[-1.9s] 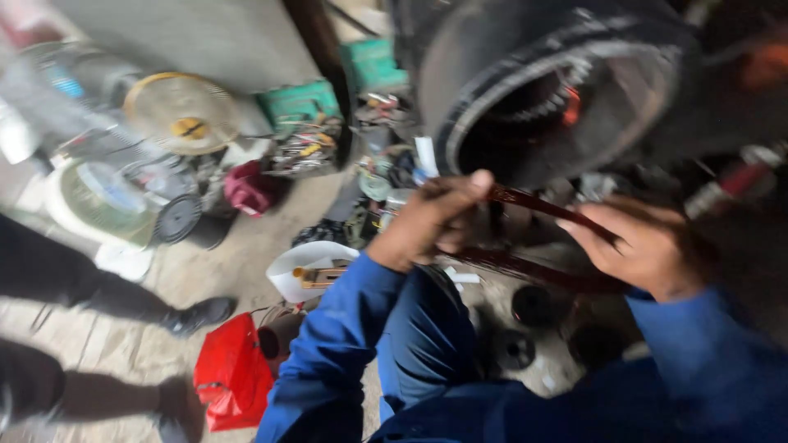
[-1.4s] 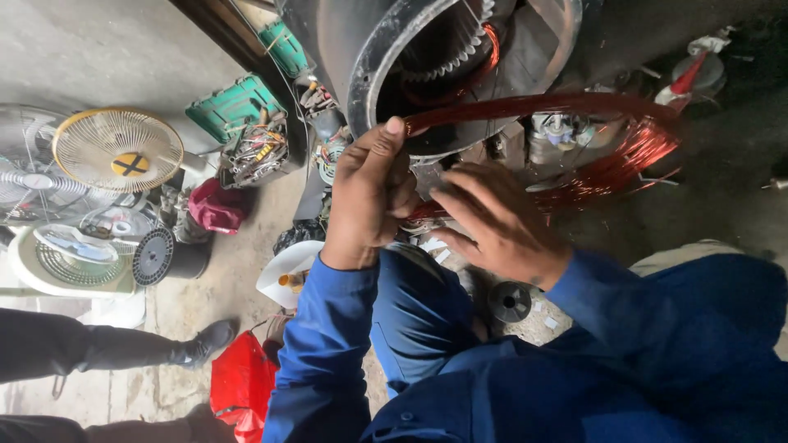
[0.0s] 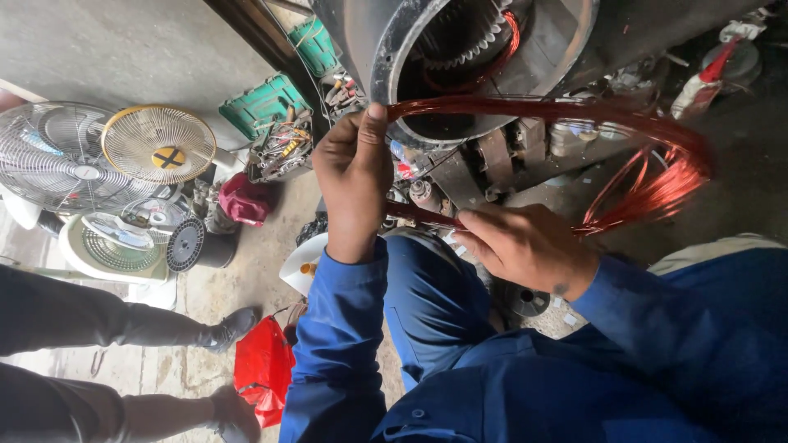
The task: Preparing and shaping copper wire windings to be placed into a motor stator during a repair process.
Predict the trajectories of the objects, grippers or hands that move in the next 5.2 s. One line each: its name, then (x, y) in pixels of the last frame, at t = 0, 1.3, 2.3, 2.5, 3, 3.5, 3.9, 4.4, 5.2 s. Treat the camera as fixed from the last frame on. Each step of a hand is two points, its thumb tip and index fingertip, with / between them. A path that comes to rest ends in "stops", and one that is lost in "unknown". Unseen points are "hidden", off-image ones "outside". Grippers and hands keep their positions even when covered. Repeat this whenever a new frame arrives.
copper wire coil: (560, 123) (568, 74) (424, 94) (419, 93) (516, 99) (542, 113) (527, 95) (529, 101) (525, 144)
left hand: (377, 111)/(394, 126) (389, 78)/(403, 88) (391, 135)/(409, 137) (400, 89)/(422, 99) (379, 43)/(369, 89) (422, 62)/(410, 108) (373, 50)/(377, 97) (415, 54)/(400, 91) (468, 118)/(442, 142)
right hand: (460, 239)/(446, 216) (413, 186)/(432, 140) (447, 151)/(443, 142) (461, 162)/(472, 119) (500, 214)/(481, 185) (448, 202)/(424, 181) (480, 198)/(459, 176) (520, 208)/(509, 192) (572, 179)/(573, 153)

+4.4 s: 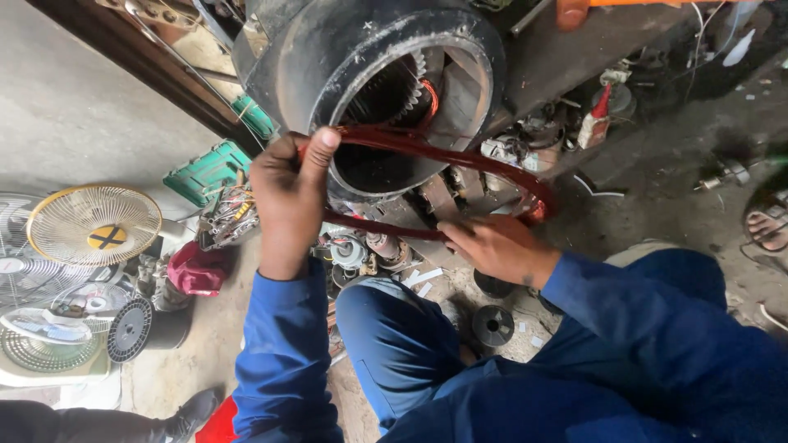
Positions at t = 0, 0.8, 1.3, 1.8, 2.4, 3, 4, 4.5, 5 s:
copper wire coil: (443, 158) (447, 194) (460, 194) (462, 209) (451, 220) (445, 186) (444, 189) (433, 172) (460, 146)
left hand: (333, 131)/(327, 161) (389, 180)/(371, 203) (378, 178)/(381, 160) (383, 183)/(389, 173) (363, 183)/(382, 176) (402, 175)/(413, 165) (403, 206)/(439, 220) (425, 188)/(449, 191) (438, 184)/(459, 193)
right hand: (458, 249)/(445, 236) (495, 218)/(493, 195) (516, 232)/(513, 230) (514, 254)/(491, 237) (538, 253)/(499, 241) (481, 200)/(474, 164) (478, 153)/(459, 151) unknown

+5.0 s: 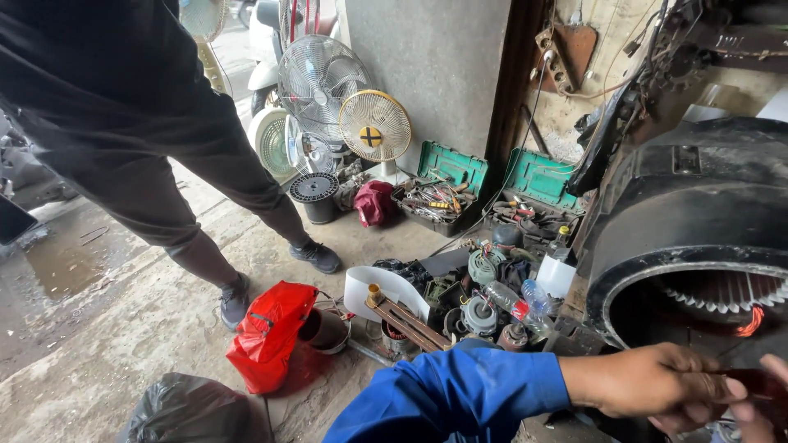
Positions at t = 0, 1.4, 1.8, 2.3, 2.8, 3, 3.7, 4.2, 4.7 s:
copper wire coil: (756, 384) (787, 367) outside outside outside outside (780, 341) (765, 326) (761, 322)
left hand: (739, 392)/(747, 420) (752, 373)/(759, 402) (763, 362)/(759, 398) (710, 280)/(727, 315) (714, 263)/(708, 297) (687, 253)/(707, 267) (669, 234)/(677, 263) (659, 233)/(665, 260) (649, 226)/(659, 253)
right hand: (765, 363)/(731, 385) (667, 373)/outside (658, 387)/outside (640, 372)/outside (683, 379)/outside (691, 384)/outside (685, 383)/(707, 368) (664, 370)/(707, 335) (671, 371)/(719, 383)

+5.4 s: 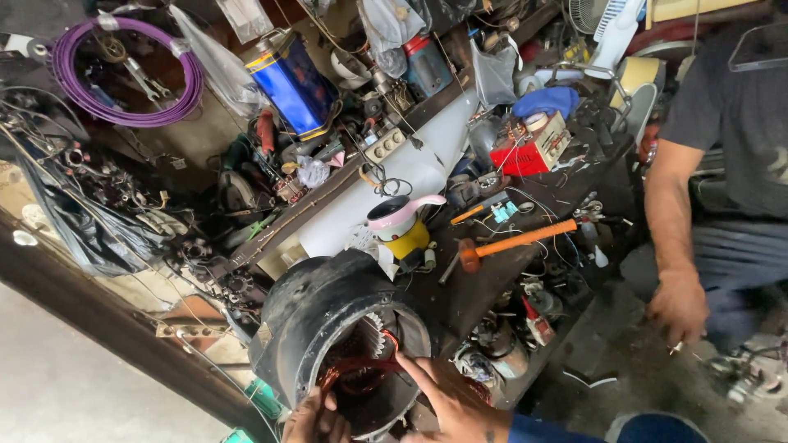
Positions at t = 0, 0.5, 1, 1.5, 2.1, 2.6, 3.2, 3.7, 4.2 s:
copper wire coil: (382, 368) (381, 385) (388, 393) (390, 389) (387, 415) (409, 431) (410, 424) (370, 402) (383, 407)
left hand: (314, 388)/(333, 406) (338, 406)/(354, 430) (355, 409)/(360, 389) unknown
right hand: (403, 430)/(397, 352) (392, 397)/(382, 367) (396, 401)/(391, 395) (412, 391)/(403, 385) (399, 416)/(398, 413) (436, 237)/(437, 167) (420, 200)/(418, 173) (387, 412)/(377, 398) (457, 418)/(449, 415)

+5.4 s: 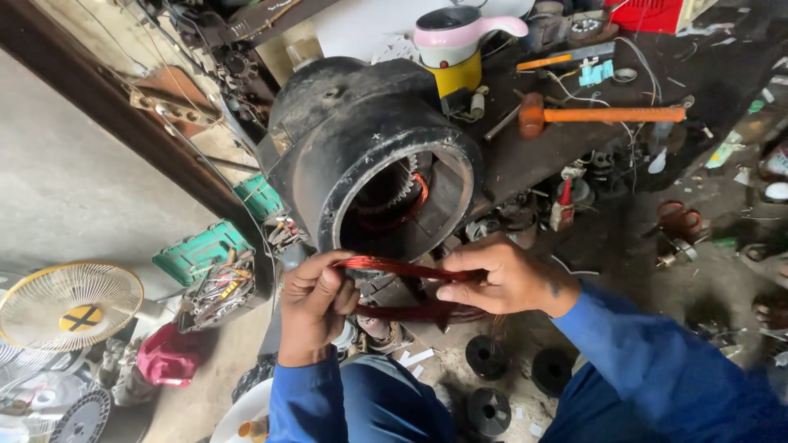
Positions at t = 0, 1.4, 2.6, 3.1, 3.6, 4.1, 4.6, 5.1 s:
copper wire coil: (406, 274) (471, 277) hidden hidden hidden (432, 260) (413, 277) (422, 288)
left hand: (330, 267)/(346, 252) (383, 270)/(396, 255) unknown
right hand: (436, 295)/(437, 287) (489, 267)/(476, 239) (435, 152)/(433, 133) (442, 150)/(441, 130) (528, 155)/(512, 151) (462, 264)/(442, 241) (449, 259)/(429, 248) (450, 276)/(427, 262)

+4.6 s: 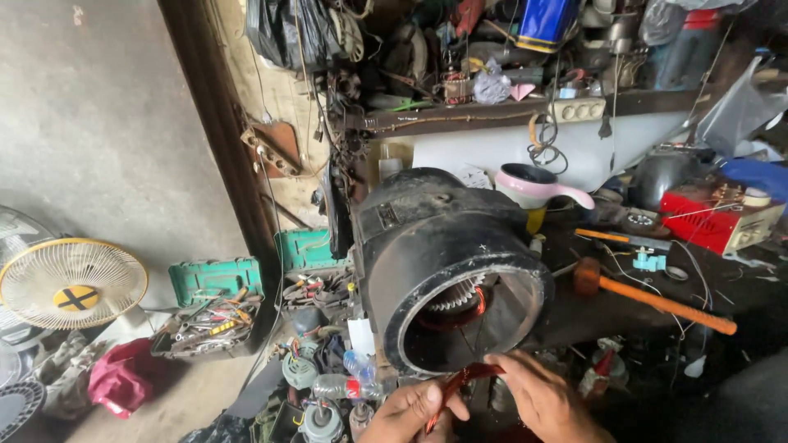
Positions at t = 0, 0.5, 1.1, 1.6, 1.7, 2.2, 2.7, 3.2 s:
copper wire coil: (468, 379) (470, 394) (495, 401) (501, 402) (500, 402) (502, 405) (514, 398) (523, 393)
left hand: (438, 385)/(467, 410) (428, 402)/(447, 429) (441, 400)/(460, 425) (440, 396)/(453, 425) (442, 397)/(454, 425) (448, 395)/(459, 421) (466, 392)/(475, 420) (480, 384)/(495, 413)
right hand: (505, 375)/(488, 356) (500, 393)/(482, 369) (510, 397)/(502, 372) (512, 399)/(511, 371) (513, 400)/(511, 371) (514, 405)/(511, 374) (531, 397)/(522, 372) (531, 398)/(528, 368)

